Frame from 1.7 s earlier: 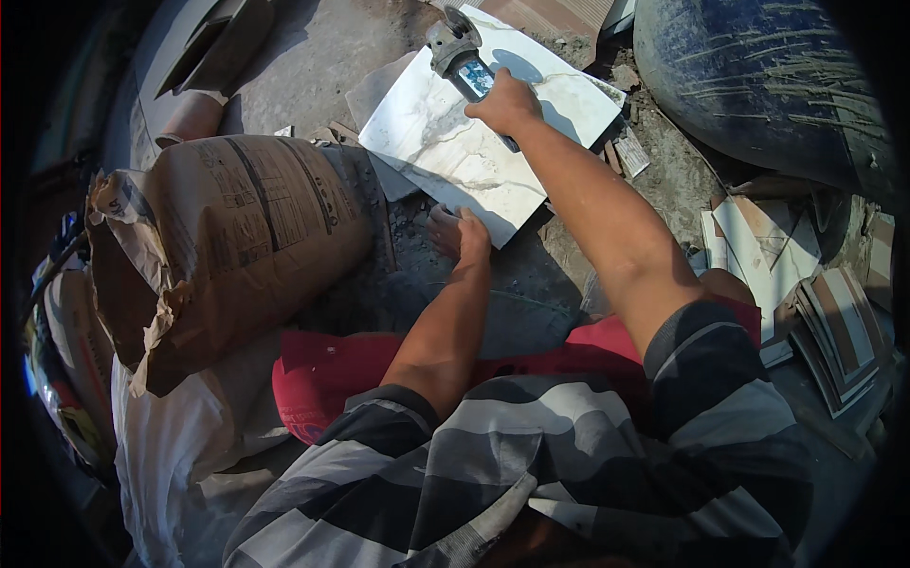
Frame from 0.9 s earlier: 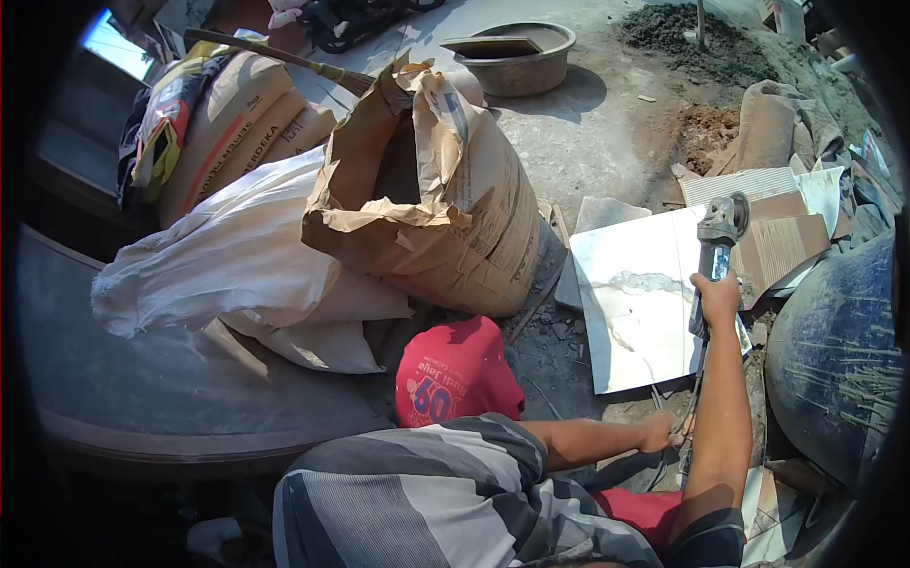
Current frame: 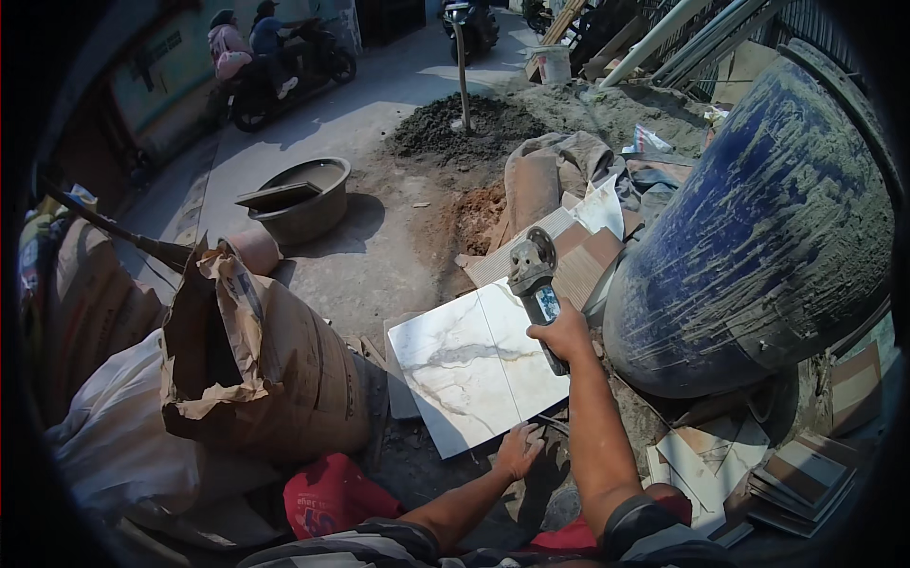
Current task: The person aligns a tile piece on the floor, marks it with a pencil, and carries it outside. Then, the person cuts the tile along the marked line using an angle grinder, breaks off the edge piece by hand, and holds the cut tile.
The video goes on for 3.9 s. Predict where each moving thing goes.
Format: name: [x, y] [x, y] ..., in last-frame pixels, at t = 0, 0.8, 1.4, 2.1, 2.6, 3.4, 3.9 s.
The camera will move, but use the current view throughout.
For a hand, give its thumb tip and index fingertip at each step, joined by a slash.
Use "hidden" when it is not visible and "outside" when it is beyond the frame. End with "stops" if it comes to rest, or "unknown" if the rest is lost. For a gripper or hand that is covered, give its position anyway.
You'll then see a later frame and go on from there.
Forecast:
angle grinder: [539, 295] [516, 323] [462, 358] [468, 334] [463, 318] [458, 311] hidden
left hand: [541, 441]/[533, 425] [523, 436]/[523, 434] [477, 372]/[477, 374] [415, 420]/[412, 433] [445, 444]/[448, 450] [436, 435]/[439, 442] [439, 438]/[438, 445]
right hand: [531, 332]/[554, 308] [508, 354]/[533, 337] [478, 389]/[492, 375] [464, 368]/[488, 352] [459, 349]/[482, 334] [455, 341]/[479, 324] unknown

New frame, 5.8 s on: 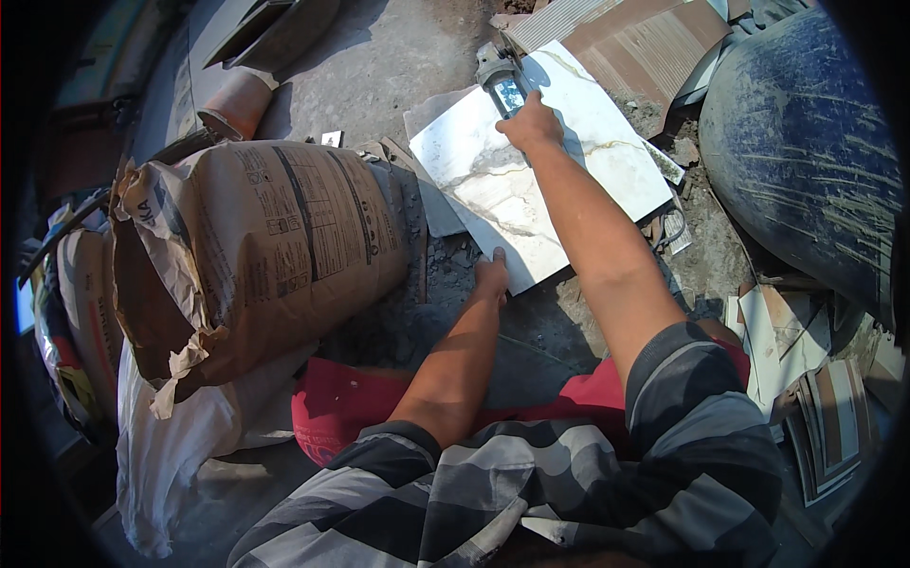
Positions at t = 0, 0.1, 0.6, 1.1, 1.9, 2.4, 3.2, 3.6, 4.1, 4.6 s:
angle grinder: [503, 89] [504, 90] [505, 90] [505, 90] [506, 91] [507, 94] [512, 100] [513, 104] [517, 110] [521, 117]
right hand: [502, 127]/[533, 103] [502, 128]/[535, 100] [502, 127]/[536, 99] [503, 126]/[534, 102] [504, 129]/[537, 101] [505, 131]/[537, 106] [508, 137]/[542, 110] [512, 141]/[543, 116] [516, 147]/[548, 122] [520, 156]/[552, 129]

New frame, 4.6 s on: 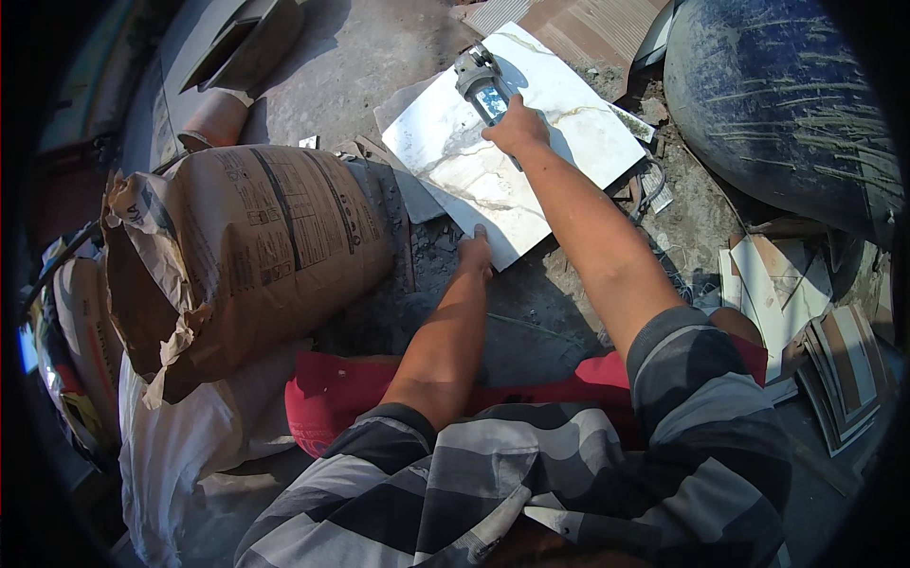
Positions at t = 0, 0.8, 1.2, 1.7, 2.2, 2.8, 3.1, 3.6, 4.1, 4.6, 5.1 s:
angle grinder: [485, 97] [494, 108] [498, 114] [503, 122] [511, 131] [520, 145] [524, 151] [532, 163] [539, 174] [544, 183] [552, 197]
right hand: [489, 134]/[518, 105] [497, 147]/[527, 115] [503, 154]/[531, 123] [509, 163]/[537, 131] [516, 173]/[543, 143] [525, 188]/[552, 158] [530, 194]/[556, 165] [538, 206]/[563, 177] [544, 216]/[569, 186] [548, 227]/[575, 196] [556, 238]/[580, 210]

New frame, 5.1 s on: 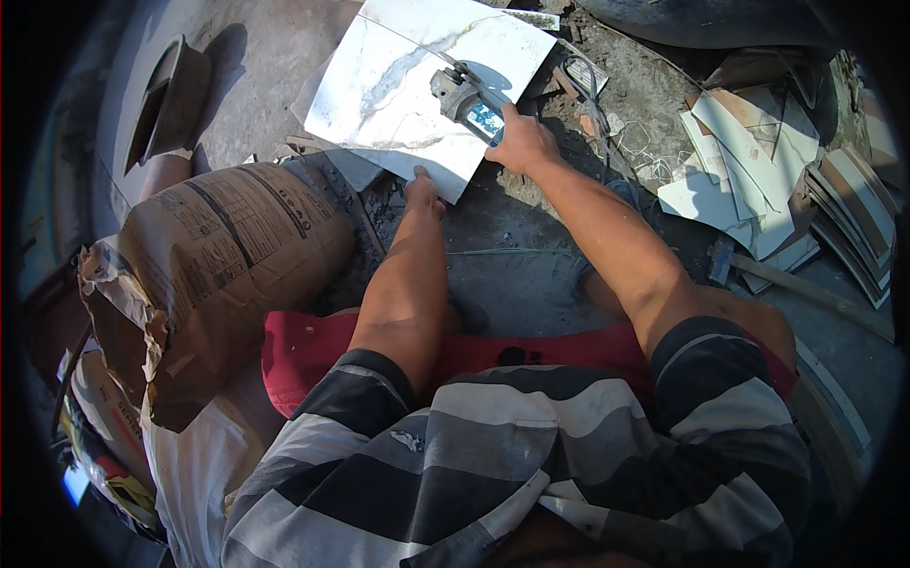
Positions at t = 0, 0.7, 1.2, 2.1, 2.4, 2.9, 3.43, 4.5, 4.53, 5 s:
angle grinder: [476, 114] [488, 122] [499, 131] [513, 141] [519, 146] [534, 155] [488, 68] [356, 38] stops
right hand: [495, 151]/[511, 117] [507, 162]/[522, 129] [517, 170]/[532, 132] [531, 182]/[546, 145] [536, 187]/[551, 149] [554, 198]/[568, 158] [500, 112]/[521, 75] [375, 69]/[391, 38] stops

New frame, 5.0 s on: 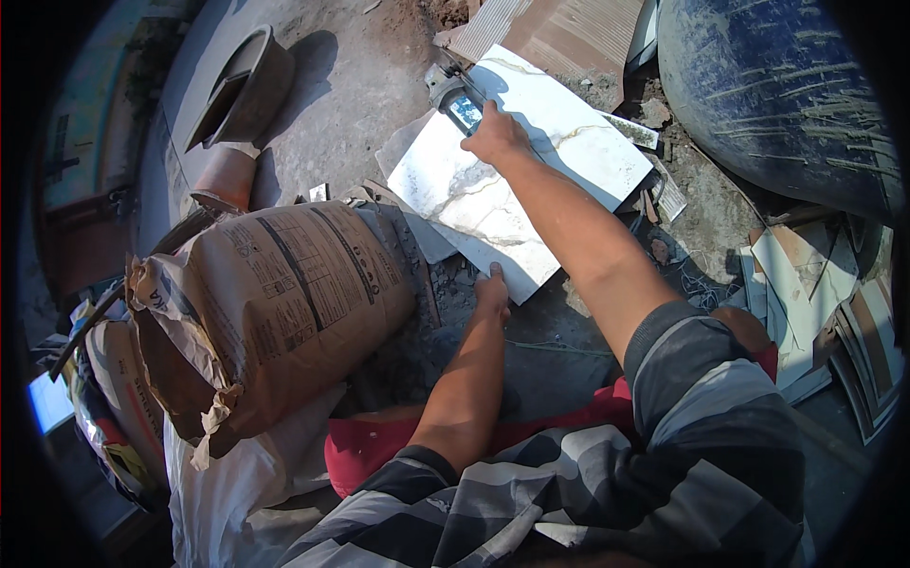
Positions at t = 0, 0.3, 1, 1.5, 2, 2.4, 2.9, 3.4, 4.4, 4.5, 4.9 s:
angle grinder: [458, 104] [458, 106] [458, 105] [457, 106] [456, 104] [457, 105] [462, 107] [463, 108] [472, 118] stops
right hand: [468, 145]/[491, 111] [467, 145]/[490, 110] [469, 144]/[493, 108] [468, 145]/[494, 107] [468, 144]/[494, 106] [467, 142]/[493, 107] [471, 145]/[497, 107] [473, 146]/[499, 108] [481, 158]/[509, 116] stops

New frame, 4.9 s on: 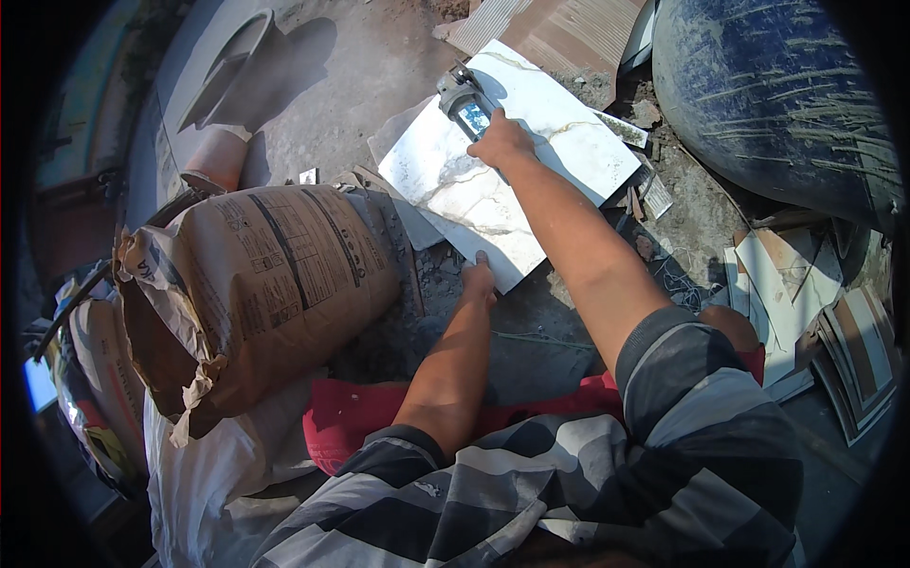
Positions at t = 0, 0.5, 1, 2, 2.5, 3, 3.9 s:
angle grinder: [468, 111] [470, 117] [477, 123] [480, 126] [482, 130] [487, 136] [495, 145]
right hand: [476, 152]/[505, 115] [480, 157]/[506, 123] [485, 162]/[510, 131] [488, 167]/[514, 135] [491, 170]/[518, 137] [496, 178]/[523, 141] [503, 185]/[528, 152]

